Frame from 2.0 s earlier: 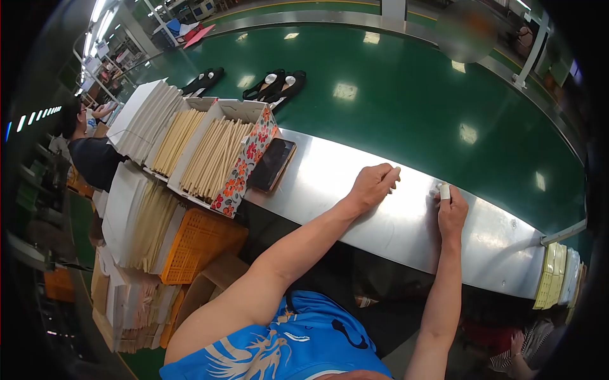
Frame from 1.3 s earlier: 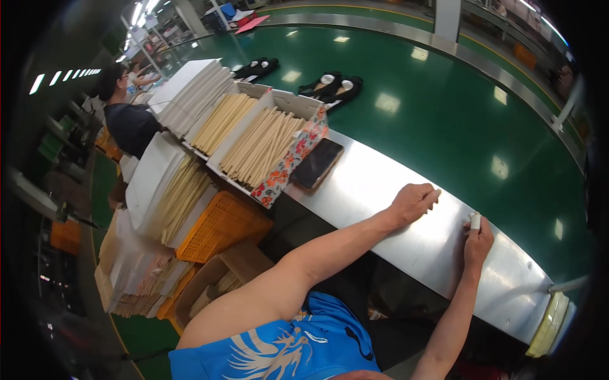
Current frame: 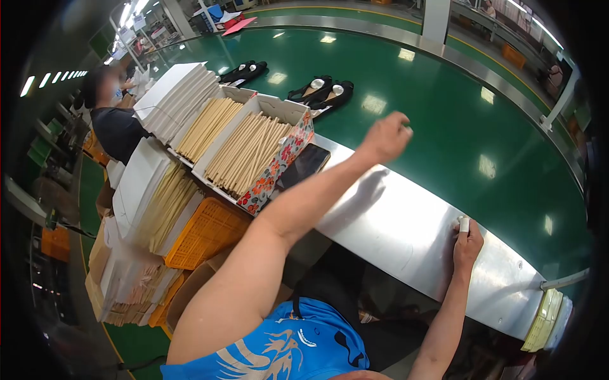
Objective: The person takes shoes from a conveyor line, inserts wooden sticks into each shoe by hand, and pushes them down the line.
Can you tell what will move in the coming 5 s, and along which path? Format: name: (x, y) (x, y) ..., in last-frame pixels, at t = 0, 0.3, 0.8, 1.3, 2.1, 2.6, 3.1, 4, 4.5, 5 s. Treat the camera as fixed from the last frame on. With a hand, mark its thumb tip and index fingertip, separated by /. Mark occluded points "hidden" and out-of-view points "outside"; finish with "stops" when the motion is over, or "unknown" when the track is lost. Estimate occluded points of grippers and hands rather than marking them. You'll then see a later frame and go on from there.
black slingback shoe with plain insole: (310, 90) (301, 89) (335, 103) (425, 203) (416, 216) stops
black slingback shoe with stickers: (330, 98) (334, 100) (357, 103) (440, 229) stops
small bunch of wooden sticks: hidden hidden hidden hidden hidden hidden (258, 137) (303, 153) (426, 258) (419, 229)
left hand: (408, 130)/(404, 121) (328, 88)/(324, 87) (342, 91)/(339, 98) (424, 229)/(421, 222) (243, 140)/(233, 133) (254, 159)/(246, 154) (249, 151)/(241, 152) (312, 160)/(318, 152) (423, 275)/(427, 271) (422, 259)/(424, 256)
right hand: (465, 220)/(460, 222) (465, 221)/(459, 225) (465, 218)/(460, 223) (463, 232)/(463, 221) (462, 244)/(460, 233) (459, 245)/(459, 237) (460, 245)/(459, 238) (466, 252)/(470, 242) (394, 306)/(391, 300) (412, 303)/(407, 298)

